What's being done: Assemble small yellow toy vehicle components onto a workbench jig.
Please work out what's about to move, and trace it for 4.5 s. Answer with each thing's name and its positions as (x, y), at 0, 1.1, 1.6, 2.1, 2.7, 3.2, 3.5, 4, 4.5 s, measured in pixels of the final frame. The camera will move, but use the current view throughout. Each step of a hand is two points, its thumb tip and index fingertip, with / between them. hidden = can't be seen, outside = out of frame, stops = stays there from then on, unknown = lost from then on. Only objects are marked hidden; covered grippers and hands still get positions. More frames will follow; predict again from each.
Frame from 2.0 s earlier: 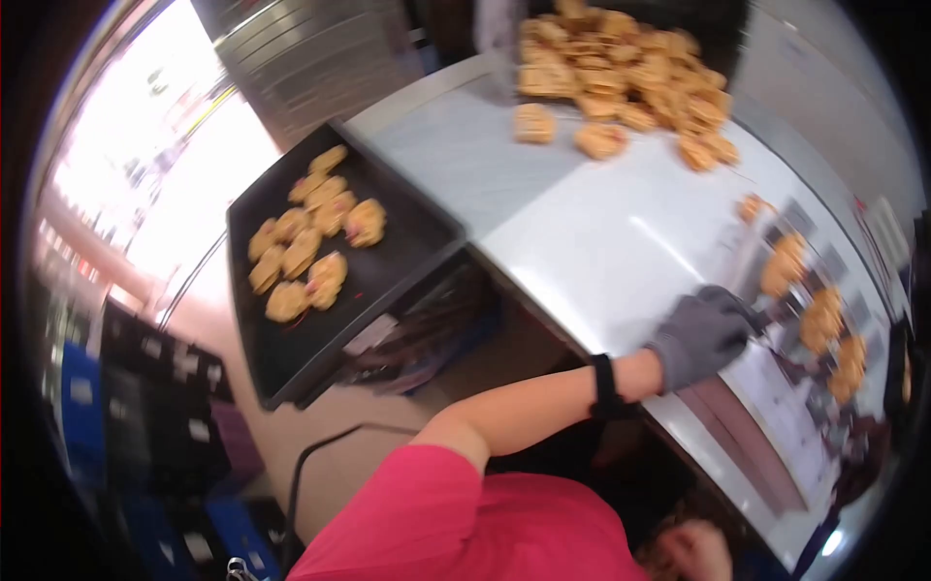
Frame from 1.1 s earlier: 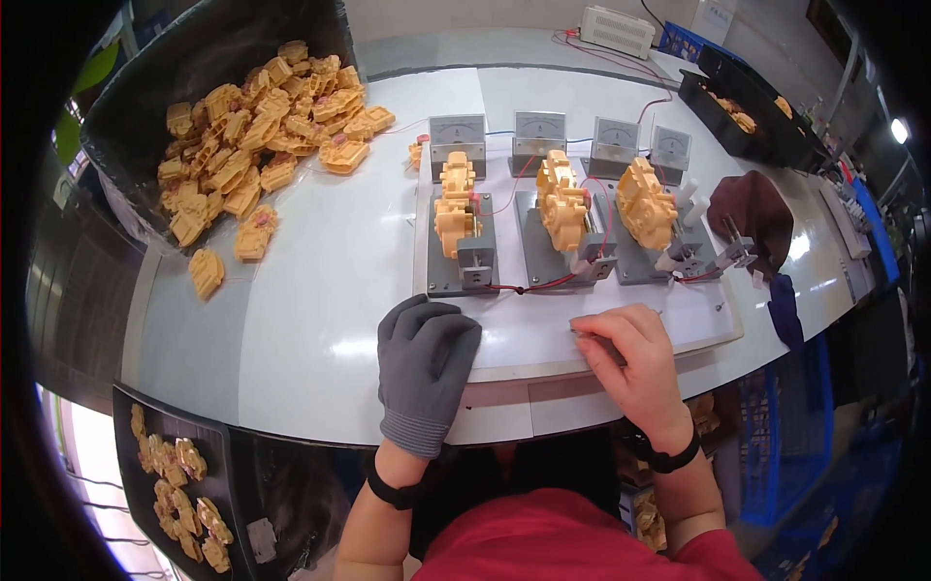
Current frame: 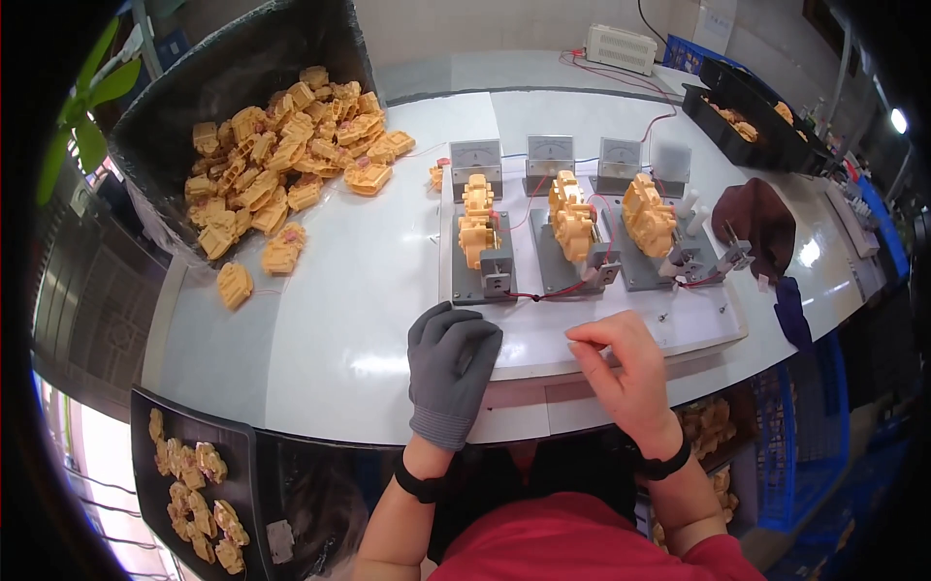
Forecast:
yellow toy gearbox: (476, 222) (476, 222) (476, 222) (476, 222) (476, 222) (476, 222) (476, 222) (476, 222) (464, 185)
left hand: (491, 342)/(487, 330) (492, 342)/(484, 323) (490, 343)/(482, 323) (484, 341)/(478, 319) (490, 338)/(478, 319) (485, 338)/(474, 316) (485, 339)/(477, 318) (445, 292)/(433, 262) (453, 167)/(434, 129)
right hand: (578, 345)/(580, 334) (493, 322)/(502, 263) (489, 324)/(501, 264) (488, 327)/(497, 265) (489, 327)/(499, 265) (490, 325)/(502, 263) (490, 326)/(502, 263) (488, 320)/(495, 261) (466, 337)/(467, 285)

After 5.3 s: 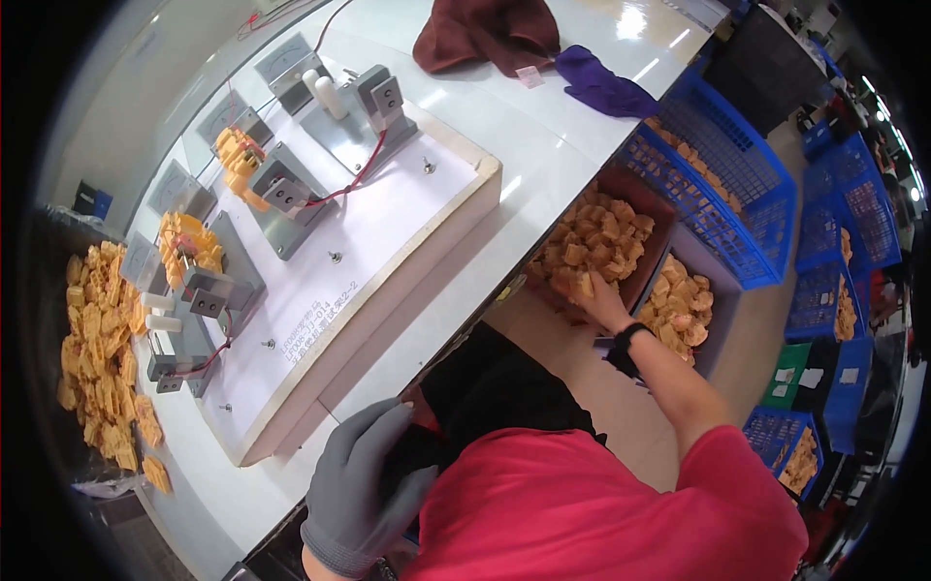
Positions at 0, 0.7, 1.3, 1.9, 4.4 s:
left hand: (424, 481)/(406, 412) (214, 479)/(198, 457) (295, 452)/(254, 438) (297, 452)/(256, 439) (286, 457)/(247, 439)
right hand: (575, 296)/(584, 280) (528, 344)/(508, 339) (295, 342)/(287, 336) (297, 347)/(282, 340) (286, 355)/(281, 349)

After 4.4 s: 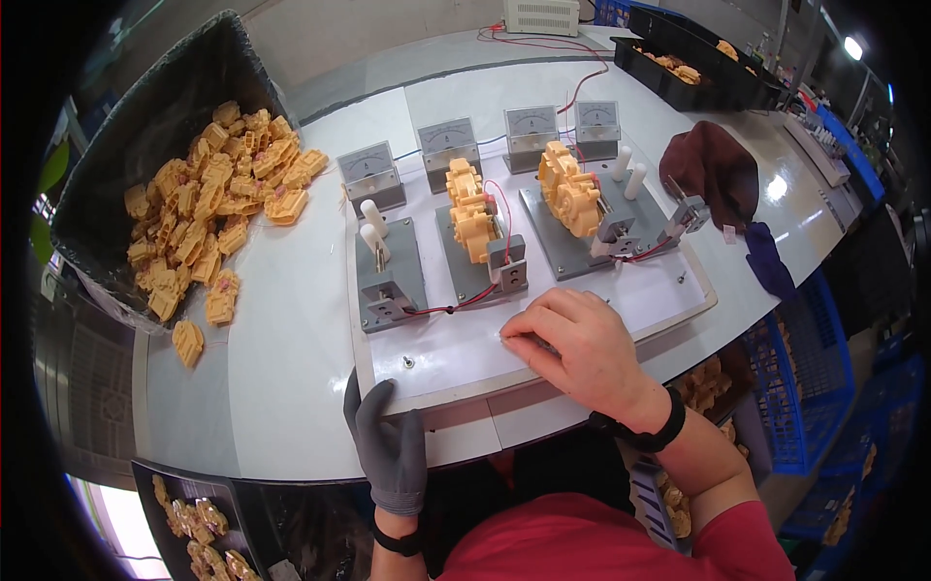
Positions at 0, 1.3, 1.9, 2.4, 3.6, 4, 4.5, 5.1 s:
yellow toy gearbox: (470, 211) (470, 211) (466, 228) (485, 249) hidden hidden hidden hidden
left hand: (408, 419)/(386, 383) (406, 412)/(381, 378) (446, 240)/(478, 211) (417, 283)/(492, 224) (514, 492)/(532, 460) (410, 412)/(391, 382) (426, 418)/(400, 385) (413, 423)/(394, 387)
right hand: (518, 341)/(520, 335) (516, 331)/(521, 325) (492, 320)/(491, 276) (525, 353)/(568, 262) (729, 349)/(723, 343) (608, 385)/(591, 364) (621, 308)/(620, 296) (611, 309)/(613, 299)

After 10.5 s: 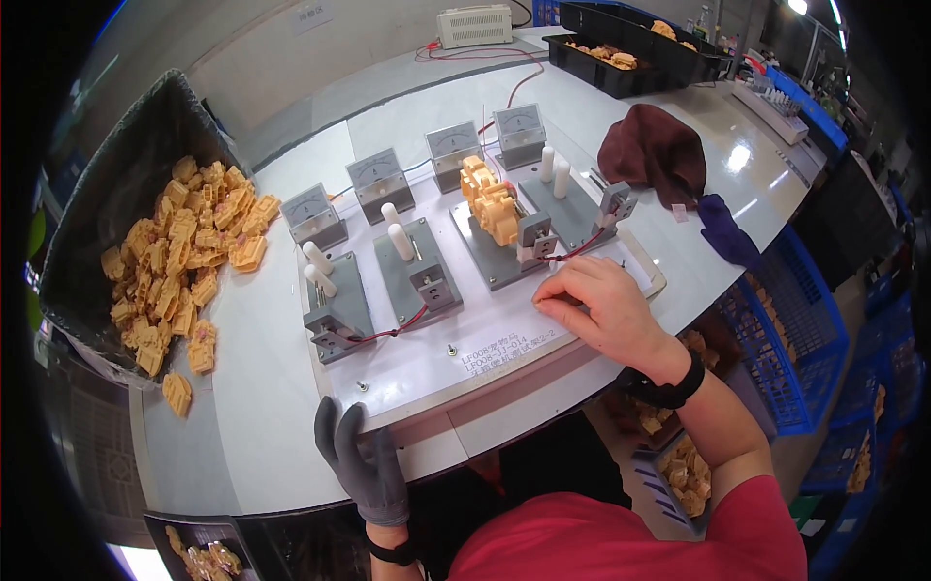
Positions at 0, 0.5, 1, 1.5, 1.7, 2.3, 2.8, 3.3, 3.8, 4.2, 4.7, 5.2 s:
left hand: (381, 433)/(354, 408) (385, 433)/(355, 407) (385, 433)/(356, 408) (387, 433)/(357, 407) (386, 433)/(356, 408) (387, 432)/(355, 407) (418, 331)/(425, 247) (449, 250)/(444, 172) (451, 242)/(449, 169) (454, 237)/(448, 168) (466, 230)/(471, 158) (468, 242)/(499, 165)
right hand: (548, 306)/(552, 300) (548, 309)/(551, 301) (549, 308)/(550, 301) (548, 307)/(550, 302) (549, 309)/(551, 303) (548, 312)/(552, 301) (539, 267)/(549, 224) (544, 273)/(552, 232) (527, 316)/(532, 303) (527, 311)/(538, 302) (532, 293)/(543, 270) (531, 292)/(530, 227)

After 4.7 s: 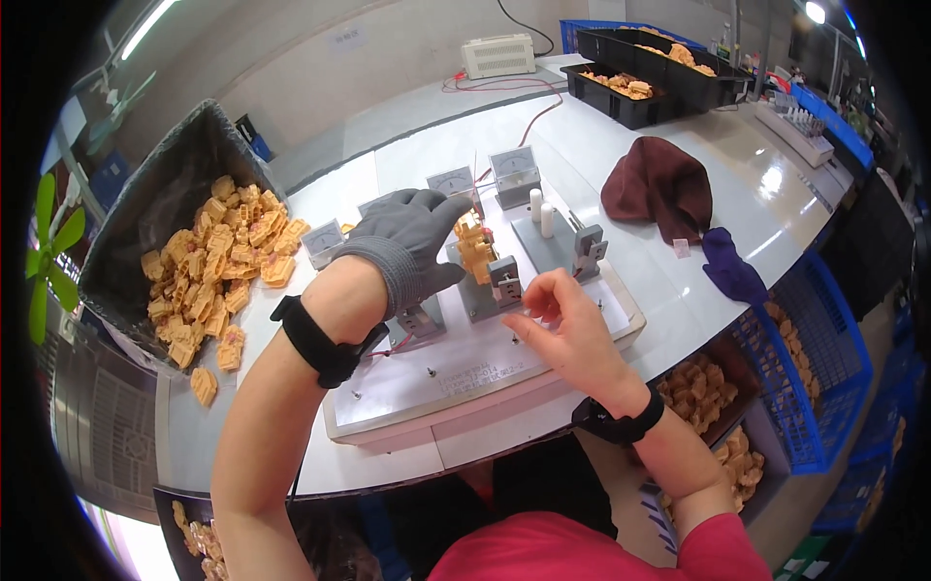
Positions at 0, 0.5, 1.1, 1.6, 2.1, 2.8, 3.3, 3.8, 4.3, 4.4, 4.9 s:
yellow toy gearbox: (474, 247) (474, 253) (460, 225) (625, 466) hidden hidden hidden hidden hidden hidden hidden
yellow toy gearbox: (230, 349) (230, 349) (230, 349) (230, 349) (230, 349) (235, 341) (218, 383) (249, 435) (239, 448) (240, 449) (256, 436)
left hand: (452, 267)/(460, 202) (457, 277)/(488, 207) (441, 248)/(448, 211) (548, 496)/(574, 432) (467, 509)/(461, 452) (258, 344)/(230, 325) (214, 384)/(231, 360) (275, 441)/(259, 394) (270, 446)/(256, 418) (273, 448)/(256, 417) (267, 431)/(278, 405)
right hand: (510, 327)/(523, 306) (503, 326)/(505, 268) (493, 337)/(496, 282) (622, 470)/(609, 454) (775, 325)/(775, 321) (586, 467)/(585, 460) (480, 497)/(461, 481) (370, 381)/(365, 338) (365, 388)/(362, 352) (362, 382)/(360, 347) (377, 394)/(373, 386)

